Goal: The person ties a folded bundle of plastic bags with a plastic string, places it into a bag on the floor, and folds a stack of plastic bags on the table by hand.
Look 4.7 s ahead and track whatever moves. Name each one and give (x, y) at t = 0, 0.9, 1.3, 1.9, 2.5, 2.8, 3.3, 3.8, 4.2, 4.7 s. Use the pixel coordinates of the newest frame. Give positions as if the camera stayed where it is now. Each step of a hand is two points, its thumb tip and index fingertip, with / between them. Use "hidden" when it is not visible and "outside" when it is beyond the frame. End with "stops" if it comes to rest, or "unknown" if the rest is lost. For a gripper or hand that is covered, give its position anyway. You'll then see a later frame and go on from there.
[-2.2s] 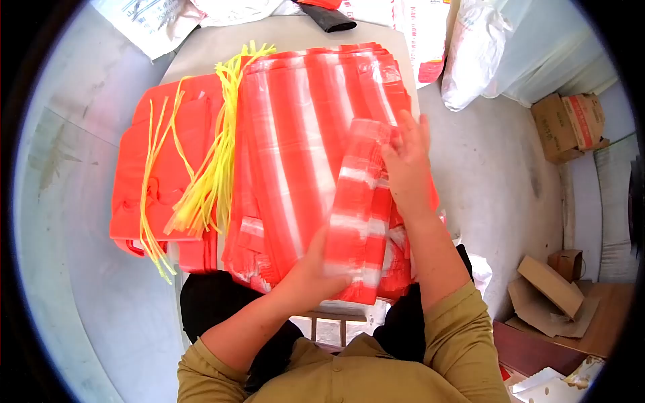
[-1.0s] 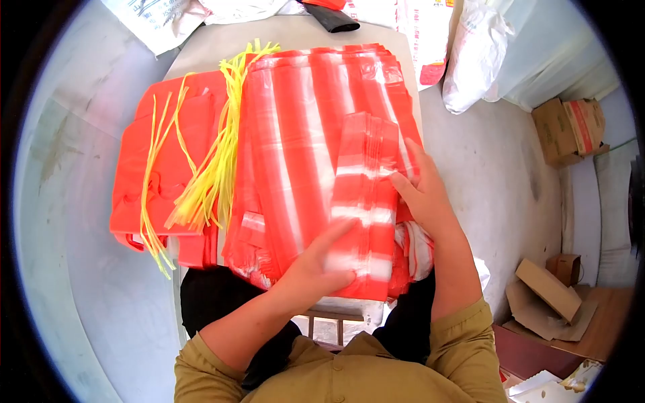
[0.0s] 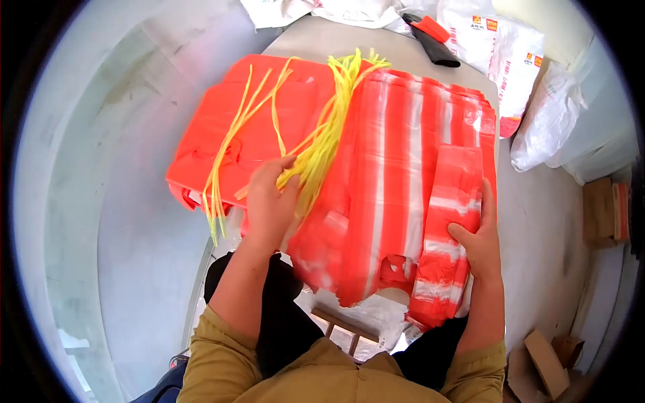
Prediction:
folded bundle of red-and-white striped plastic bags: (448, 234) (461, 233) (480, 225) (405, 210) (436, 214) (438, 217) (449, 226) (465, 214) stops
yellow plastic string: hidden (343, 135) (368, 190) (350, 168) (363, 181) (438, 227) (457, 230) (461, 231) (471, 221) (424, 206)
left hand: (294, 177)/(294, 162) (347, 210)/(353, 189) (430, 251)/(438, 272) (385, 213)/(375, 184) (402, 214)/(399, 173) (403, 215)/(401, 177) (410, 220)/(411, 192) (385, 211)/(386, 207) (399, 221)/(405, 218) (417, 214)/(425, 204)
right hand: (452, 227)/(481, 179) (469, 214)/(487, 185) (490, 203)/(501, 174) (424, 231)/(430, 216) (475, 239)/(478, 237) (479, 258)/(481, 255) (501, 224)/(487, 223) (472, 218)/(470, 193) (493, 198)/(493, 185) (435, 221)/(434, 205)

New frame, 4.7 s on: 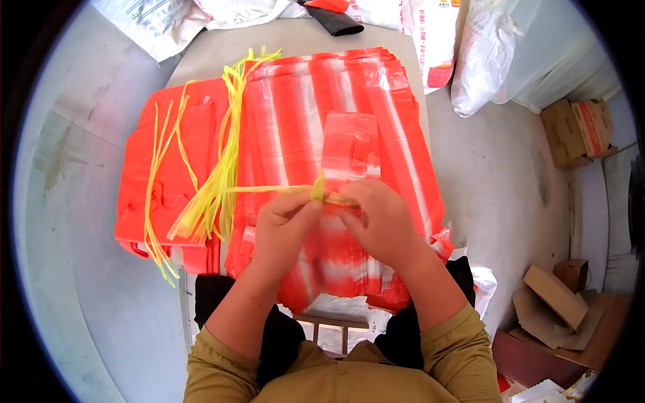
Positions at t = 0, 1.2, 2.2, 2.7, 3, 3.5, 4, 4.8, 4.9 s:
folded bundle of red-and-white striped plastic bags: (348, 201) (348, 201) (348, 201) (348, 201) (348, 201) (348, 201) (348, 201) (328, 217) (314, 225)
yellow plastic string: (324, 196) (335, 191) (333, 207) (327, 207) (340, 192) (336, 209) (330, 210) (324, 214) (314, 206)
left hand: (321, 208)/(327, 193) (284, 191)/(287, 184) (331, 218)/(337, 194) (325, 213)/(319, 210) (332, 217)/(331, 206) (323, 214)/(321, 209) (319, 211)/(319, 206) (321, 240)/(315, 224) (308, 232)/(308, 215)
right hand: (342, 210)/(333, 194) (377, 193)/(377, 184) (335, 212)/(333, 206) (336, 216)/(331, 206) (336, 209)/(330, 196) (342, 211)/(334, 200) (342, 219)/(336, 211) (362, 212)/(361, 173) (367, 226)/(354, 177)

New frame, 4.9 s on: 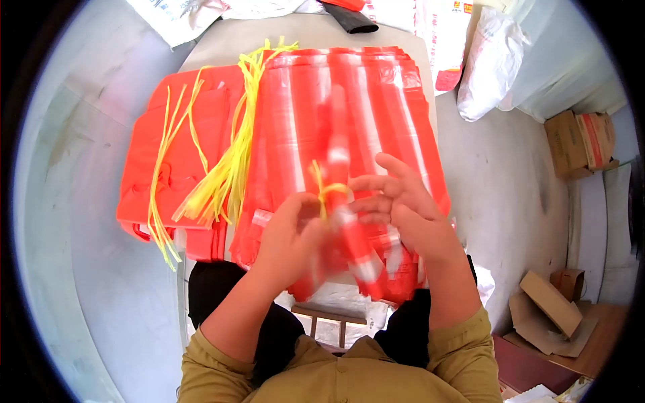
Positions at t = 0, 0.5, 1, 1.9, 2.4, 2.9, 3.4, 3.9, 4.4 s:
folded bundle of red-and-white striped plastic bags: (342, 196) (341, 196) (353, 195) (356, 194) (359, 195) (356, 213) (368, 230) (512, 321) (456, 325)
yellow plastic string: (331, 189) (341, 188) (355, 184) (344, 187) (339, 189) (355, 207) (369, 211) (517, 316) (458, 323)
left hand: (323, 215)/(321, 200) (330, 214)/(326, 186) (352, 235)/(342, 205) (359, 249)/(333, 200) (354, 244)/(340, 203) (335, 269)/(329, 218) (359, 290)/(342, 216) (396, 390)/(411, 379) (409, 361)/(407, 363)
right hand: (383, 208)/(371, 163) (360, 194)/(368, 156) (387, 191)/(389, 165) (335, 219)/(328, 181) (343, 199)/(334, 168) (366, 168)/(370, 138) (377, 240)/(383, 197) (509, 334)/(524, 312) (452, 335)/(465, 321)

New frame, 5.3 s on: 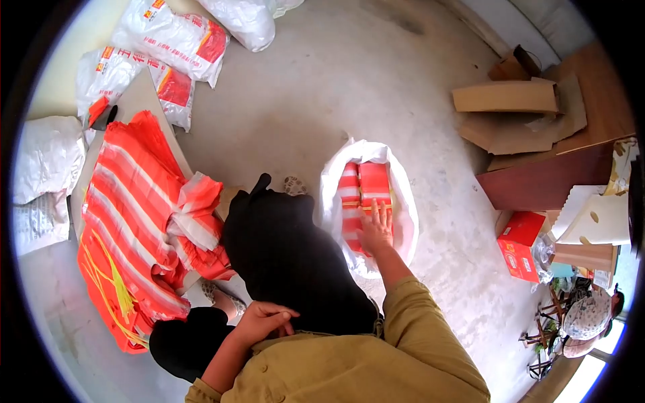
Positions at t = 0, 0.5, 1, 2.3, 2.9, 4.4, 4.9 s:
folded bundle of red-and-white striped plastic bags: (376, 199) (377, 203) (377, 203) (373, 185) stops
left hand: (287, 314)/(296, 315) (287, 315)/(296, 316) (288, 315)/(298, 316) (263, 323)/(260, 311) (263, 322)/(260, 312) (145, 343)/(145, 338) (144, 343)/(144, 339)
right hand: (360, 230)/(361, 207) (364, 227)/(372, 204) (369, 246)/(371, 222) (242, 255)/(232, 246) (240, 272)/(235, 266) (283, 275)/(288, 274) (286, 258)/(292, 257)

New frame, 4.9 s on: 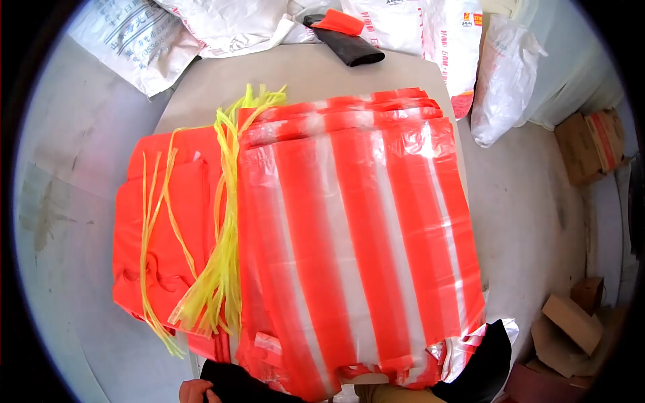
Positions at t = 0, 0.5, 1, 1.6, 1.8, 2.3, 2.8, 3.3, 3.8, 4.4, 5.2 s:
flat brown cardboard piece: hidden hidden hidden (365, 317) (374, 322) (478, 232) (501, 246) (431, 237) (428, 254) (409, 266) (365, 261)
left hand: (208, 390)/(210, 384) (212, 390)/(212, 385) (228, 397)/(227, 400) (228, 400)/(225, 402) (225, 401)/outside (228, 400)/outside (225, 394)/(222, 398) (216, 385)/(213, 385) (201, 371)/(199, 370) (176, 349)/(177, 349) (178, 356)/(177, 358)
right hand: (382, 350)/(383, 350) (395, 342)/(396, 341) (395, 324)/(397, 322) (397, 319)/(400, 316) (403, 321)/(408, 316) (461, 277)/(463, 269) (492, 277)/(496, 269) (425, 287)/(428, 286) (403, 286)/(414, 280) (401, 308)/(413, 300) (386, 304)/(386, 293)

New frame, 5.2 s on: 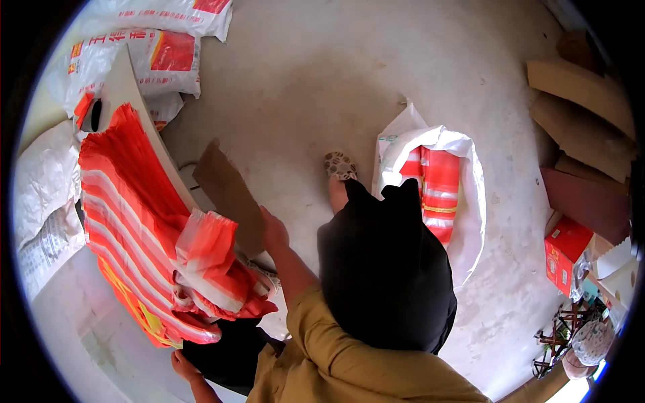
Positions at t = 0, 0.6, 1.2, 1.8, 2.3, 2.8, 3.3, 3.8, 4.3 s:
flat brown cardboard piece: (230, 195) (240, 190) (257, 227) hidden hidden hidden hidden hidden hidden
right hand: (262, 218)/(260, 207) (269, 200)/(265, 190) (289, 232)/(283, 222) (268, 210)/(265, 206) (242, 227)/(242, 224) (235, 235)/(236, 233) (235, 240)/(237, 239) (234, 248)/(237, 247) (230, 299)/(232, 296)

